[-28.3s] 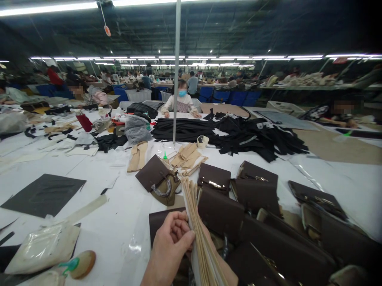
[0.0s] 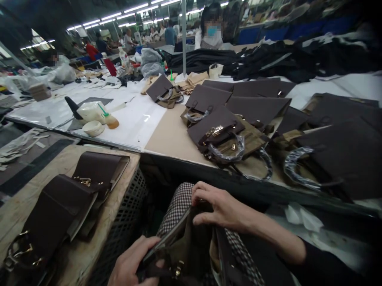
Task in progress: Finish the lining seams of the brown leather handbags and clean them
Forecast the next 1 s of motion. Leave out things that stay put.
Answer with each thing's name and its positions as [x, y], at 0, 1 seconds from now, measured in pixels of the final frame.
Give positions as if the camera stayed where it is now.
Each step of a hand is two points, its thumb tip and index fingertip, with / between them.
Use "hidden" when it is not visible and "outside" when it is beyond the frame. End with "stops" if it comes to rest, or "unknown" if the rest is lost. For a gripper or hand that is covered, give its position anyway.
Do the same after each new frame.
brown leather handbag with olive lining: [190, 253] [180, 250]
left hand: [157, 261]/[161, 241] [156, 238]/[156, 234]
right hand: [194, 223]/[193, 208] [189, 207]/[197, 212]

